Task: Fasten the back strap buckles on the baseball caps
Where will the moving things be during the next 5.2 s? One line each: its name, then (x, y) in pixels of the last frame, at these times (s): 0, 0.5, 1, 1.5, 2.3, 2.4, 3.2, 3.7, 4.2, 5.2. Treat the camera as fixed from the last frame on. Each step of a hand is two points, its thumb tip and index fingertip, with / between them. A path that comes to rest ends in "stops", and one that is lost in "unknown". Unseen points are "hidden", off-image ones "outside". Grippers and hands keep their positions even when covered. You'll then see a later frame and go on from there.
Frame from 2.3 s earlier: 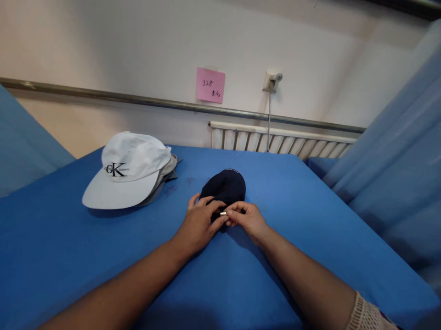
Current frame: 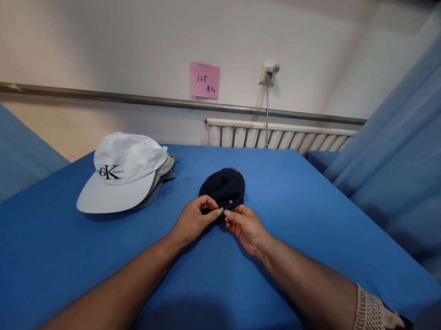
dark navy baseball cap: (223, 190) (222, 190) (222, 190) (218, 188) (211, 183) (213, 183) (214, 188) stops
left hand: (224, 211)/(218, 212) (223, 210)/(216, 211) (223, 211)/(218, 211) (205, 198)/(203, 198) (197, 196)/(199, 195) (199, 199)/(201, 200) (209, 205)/(213, 205) (212, 211)/(215, 203) (213, 205)/(216, 207) (213, 207)/(213, 207)
right hand: (224, 211)/(229, 210) (226, 209)/(230, 212) (228, 205)/(229, 213) (223, 210)/(225, 209) (216, 206)/(213, 191) (221, 204)/(216, 193) (222, 199)/(219, 201) (222, 202)/(222, 199) (218, 205)/(221, 197) (216, 209)/(217, 205)

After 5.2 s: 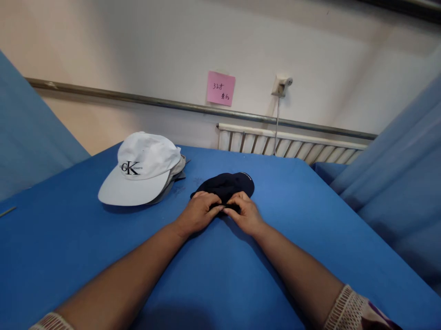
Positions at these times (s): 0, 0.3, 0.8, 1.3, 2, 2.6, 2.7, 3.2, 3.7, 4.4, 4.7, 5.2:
left hand: (223, 207)/(222, 208) (223, 208)/(224, 208) (220, 206)/(224, 204) (221, 198)/(224, 198) (220, 203)/(216, 208) (218, 205)/(213, 210) (218, 206)/(213, 210) (218, 206)/(211, 210) (219, 209)/(212, 212) (218, 203)/(215, 207) (222, 205)/(218, 208) (218, 211)/(223, 203)
right hand: (226, 210)/(227, 206) (229, 207)/(227, 206) (229, 207)/(228, 207) (233, 210)/(226, 208) (234, 209)/(225, 206) (233, 211)/(221, 209) (232, 212)/(220, 211) (231, 212)/(219, 212) (231, 214)/(220, 212) (232, 212)/(222, 209) (230, 213)/(221, 211) (231, 205)/(231, 208)

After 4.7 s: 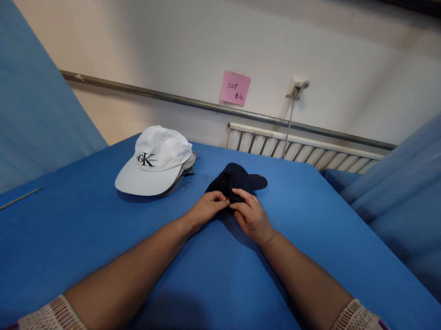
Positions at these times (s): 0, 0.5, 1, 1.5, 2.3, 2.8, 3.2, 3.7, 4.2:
left hand: (231, 201)/(226, 204) (225, 207)/(231, 200) (226, 210)/(231, 203) (224, 210)/(231, 201) (229, 207)/(230, 200) (228, 206)/(229, 198) (228, 204)/(228, 197) (227, 202)/(227, 196) (232, 210)/(231, 201)
right hand: (238, 210)/(229, 207) (239, 203)/(239, 205) (239, 199)/(241, 207) (235, 210)/(233, 206) (227, 214)/(236, 208) (242, 206)/(243, 211) (243, 209)/(244, 213) (241, 208)/(240, 206) (241, 208)/(237, 206)

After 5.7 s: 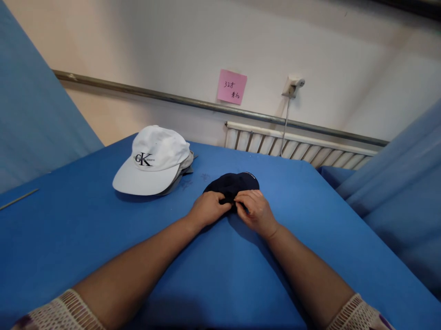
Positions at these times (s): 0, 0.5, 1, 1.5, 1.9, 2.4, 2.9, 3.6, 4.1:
left hand: (232, 205)/(226, 211) (232, 203)/(224, 209) (223, 193)/(220, 194) (233, 201)/(226, 200) (230, 202)/(226, 203) (228, 199)/(224, 204) (227, 196)/(223, 202) (229, 211)/(231, 207) (227, 206)/(231, 197)
right hand: (239, 204)/(233, 202) (237, 204)/(232, 203) (235, 205)/(233, 197) (239, 200)/(233, 194) (239, 204)/(236, 201) (236, 207)/(237, 199) (241, 204)/(234, 203) (240, 206)/(239, 208) (247, 202)/(245, 203)

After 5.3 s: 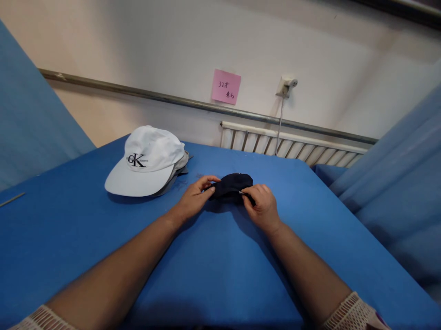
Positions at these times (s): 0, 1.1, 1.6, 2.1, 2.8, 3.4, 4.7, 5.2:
dark navy baseball cap: (230, 186) (237, 184) (234, 195) (235, 201) (237, 203) (235, 204) stops
left hand: (217, 189)/(220, 182) (212, 191)/(218, 192) (214, 209)/(216, 211) (216, 229)/(216, 227) (222, 213)/(221, 216) (228, 206)/(224, 207) (221, 208)/(228, 201) (219, 193)/(219, 195)
right hand: (245, 197)/(241, 194) (255, 194)/(251, 196) (247, 213)/(240, 201) (248, 203)/(248, 198) (238, 222)/(242, 224) (249, 210)/(251, 216) (248, 213)/(246, 208) (251, 212)/(250, 207)

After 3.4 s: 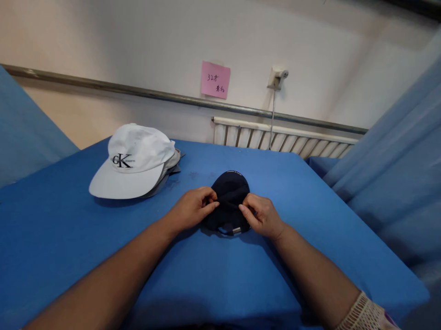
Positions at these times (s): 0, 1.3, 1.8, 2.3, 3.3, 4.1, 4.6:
left hand: (220, 204)/(217, 205) (214, 207)/(221, 199) (210, 191)/(211, 194) (210, 189)/(211, 189) (205, 186)/(205, 186) stops
right hand: (242, 207)/(245, 213) (242, 210)/(239, 205) (244, 209)/(243, 204) (245, 205)/(243, 203) (237, 216)/(235, 217) (248, 205)/(252, 211) (233, 215)/(235, 220)

